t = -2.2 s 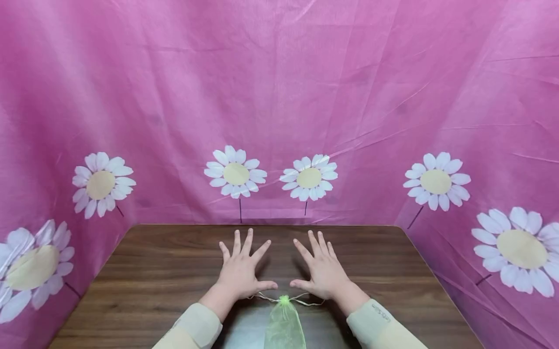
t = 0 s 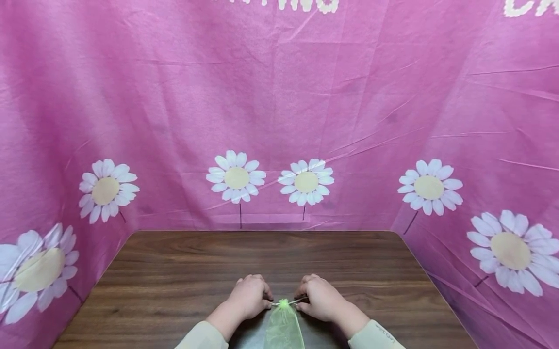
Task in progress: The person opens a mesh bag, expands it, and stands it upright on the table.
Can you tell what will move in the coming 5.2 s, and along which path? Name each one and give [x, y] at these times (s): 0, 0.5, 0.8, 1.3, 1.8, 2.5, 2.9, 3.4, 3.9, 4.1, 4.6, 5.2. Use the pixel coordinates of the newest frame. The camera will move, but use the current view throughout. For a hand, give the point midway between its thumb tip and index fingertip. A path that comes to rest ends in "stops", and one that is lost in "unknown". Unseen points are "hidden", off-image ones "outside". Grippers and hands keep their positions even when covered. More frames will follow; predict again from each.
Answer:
green mesh drawstring bag: [284, 331] [284, 331] [283, 331] [283, 330] [283, 327] [284, 304] [284, 291] [289, 295] [288, 290] [284, 287] [285, 288] [287, 291]
left hand: [276, 309] [274, 308] [276, 308] [279, 309] [280, 304] [278, 282] [282, 270] [285, 273] [283, 270] [281, 268] [285, 270] [287, 271]
right hand: [301, 308] [302, 309] [300, 309] [297, 309] [298, 305] [298, 280] [297, 270] stops

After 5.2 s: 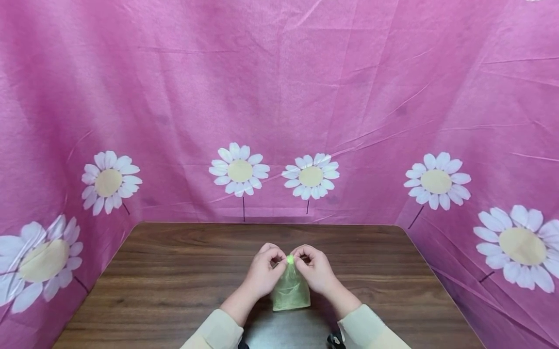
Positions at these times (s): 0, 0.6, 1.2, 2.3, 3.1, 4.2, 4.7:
left hand: [291, 266] [292, 265] [286, 265] [281, 263] [288, 259] [276, 263] [283, 263]

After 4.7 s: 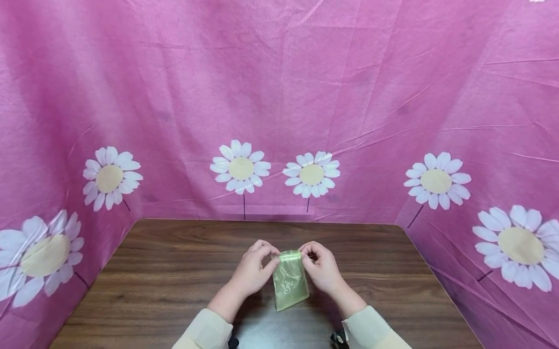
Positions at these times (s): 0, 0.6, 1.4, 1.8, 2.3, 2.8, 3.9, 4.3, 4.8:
green mesh drawstring bag: [291, 280] [288, 280] [285, 294] [287, 297] [288, 302] [289, 303] [288, 287] [290, 279] [290, 273]
left hand: [284, 261] [281, 262] [277, 268] [285, 274] [286, 277] [289, 279] [285, 263] [283, 260] [278, 250]
right hand: [308, 260] [305, 258] [310, 273] [303, 277] [306, 281] [304, 284] [303, 262] [303, 260] [299, 272]

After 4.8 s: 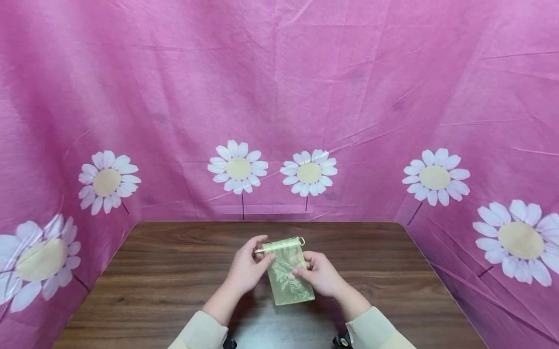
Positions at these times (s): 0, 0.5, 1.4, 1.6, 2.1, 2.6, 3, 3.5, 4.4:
green mesh drawstring bag: [288, 272] [294, 260] [293, 259] [285, 260] [281, 259] [288, 266] [285, 272] [289, 280] [290, 282]
left hand: [276, 249] [278, 255] [290, 266] [286, 258] [288, 257] [299, 263] [289, 259] [297, 268] [297, 268]
right hand: [298, 272] [303, 257] [308, 248] [312, 243] [296, 257] [294, 258] [296, 261] [298, 264] [298, 266]

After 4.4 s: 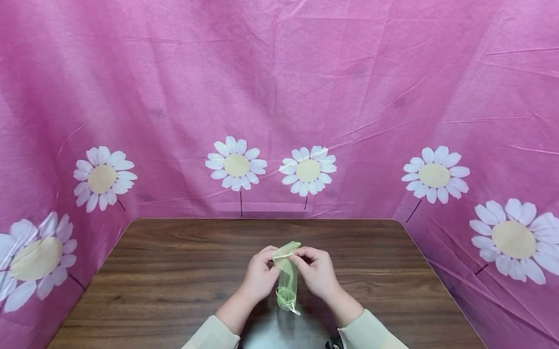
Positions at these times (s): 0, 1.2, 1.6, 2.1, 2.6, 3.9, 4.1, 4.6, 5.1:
green mesh drawstring bag: [287, 275] [291, 276] [285, 276] [284, 276] [286, 273] [286, 253] [294, 252] [285, 254] [288, 252]
left hand: [294, 262] [281, 262] [281, 262] [278, 262] [284, 266] [292, 270] [286, 267] [282, 266] [280, 263]
right hand: [295, 260] [305, 259] [301, 265] [307, 269] [304, 254] [303, 262] [302, 263] [299, 264] [304, 265]

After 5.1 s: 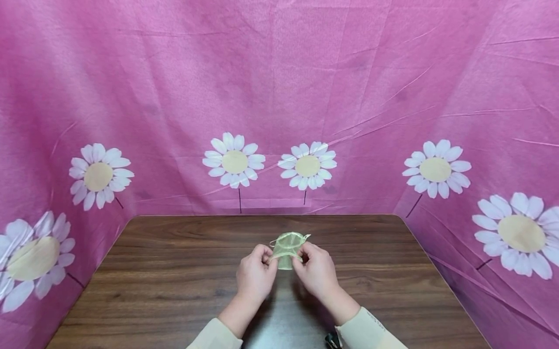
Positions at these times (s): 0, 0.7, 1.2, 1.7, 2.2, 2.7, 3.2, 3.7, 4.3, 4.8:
green mesh drawstring bag: [287, 249] [280, 248] [282, 249] [278, 249] [284, 243] [283, 241] [285, 243] [286, 241] [282, 241] [294, 263]
right hand: [303, 262] [301, 257] [301, 259] [303, 253] [305, 254] [303, 255] [304, 257] [306, 255] [307, 252] [307, 238]

